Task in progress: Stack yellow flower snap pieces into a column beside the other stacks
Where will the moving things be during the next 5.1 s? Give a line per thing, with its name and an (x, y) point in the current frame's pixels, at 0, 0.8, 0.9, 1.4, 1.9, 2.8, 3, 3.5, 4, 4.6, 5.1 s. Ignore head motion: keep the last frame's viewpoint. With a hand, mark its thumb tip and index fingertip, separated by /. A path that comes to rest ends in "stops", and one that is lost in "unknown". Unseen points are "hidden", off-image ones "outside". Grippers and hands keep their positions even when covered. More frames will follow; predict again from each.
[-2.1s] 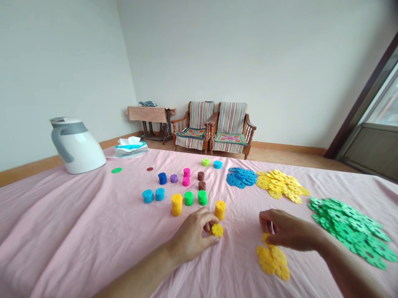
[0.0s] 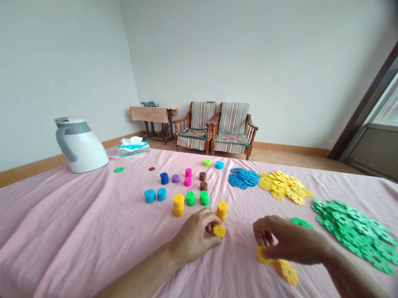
yellow flower snap piece: (264, 253) (239, 219) (229, 222) (218, 230) hidden hidden hidden hidden hidden hidden hidden
yellow flower snap piece: (266, 257) (245, 232) (245, 232) (245, 231) (245, 230) (219, 229) hidden hidden hidden hidden hidden
yellow flower snap piece: (261, 252) (239, 227) (239, 227) (239, 227) (239, 227) (239, 227) (239, 224) (227, 224) (218, 229) hidden hidden
small bunch of yellow flower pieces: (287, 272) (287, 272) (287, 272) (287, 272) (287, 272) (287, 272) (287, 272) (287, 272) (287, 272) (283, 265) (234, 232)
right hand: (268, 253)/(264, 249) (239, 215)/(237, 219) (232, 218)/(231, 224) (233, 216)/(233, 223) (251, 233)/(250, 228) (235, 219)/(235, 222) (245, 224)/(241, 219) (231, 221)/(235, 224) (241, 231)/(240, 234) (294, 272)/(281, 260) (236, 228)/(237, 232)

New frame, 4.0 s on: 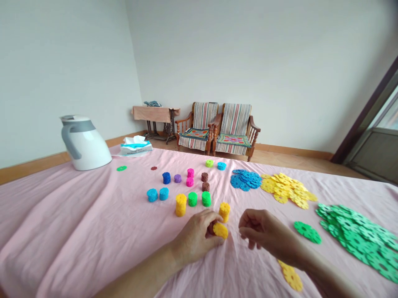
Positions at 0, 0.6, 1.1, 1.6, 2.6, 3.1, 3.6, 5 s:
small bunch of yellow flower pieces: (290, 276) (287, 269) (239, 234) (222, 226) (230, 231) (221, 228) hidden hidden
left hand: (220, 242)/(225, 227) (219, 241)/(225, 229) (218, 243)/(224, 231) (221, 243)/(222, 233) (220, 243)/(225, 229) (219, 242)/(224, 228) (217, 241)/(224, 225) (212, 238)/(212, 238)
right hand: (244, 233)/(243, 236) (298, 277)/(284, 264) (239, 230)/(240, 234) (222, 218)/(228, 225) (236, 237)/(228, 231) (223, 238)/(217, 227) (223, 237)/(217, 227) (236, 243)/(224, 242)

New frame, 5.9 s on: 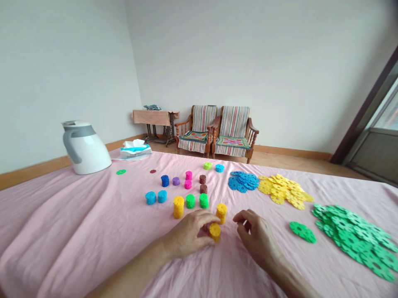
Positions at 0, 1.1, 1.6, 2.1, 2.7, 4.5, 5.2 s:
stack of yellow flower pieces: (215, 232) (206, 219) stops
left hand: (214, 245)/(224, 225) (205, 224)/(210, 222) (206, 224)/(210, 217) (206, 222)/(210, 216) (208, 267)/(219, 273) (283, 295)/(269, 289) (284, 295)/(273, 297)
right hand: (243, 227)/(235, 225) (243, 229)/(234, 228) (243, 231)/(234, 230) (243, 231)/(234, 230) (240, 229)/(233, 231) (262, 233)/(256, 237) (298, 230)/(294, 224)

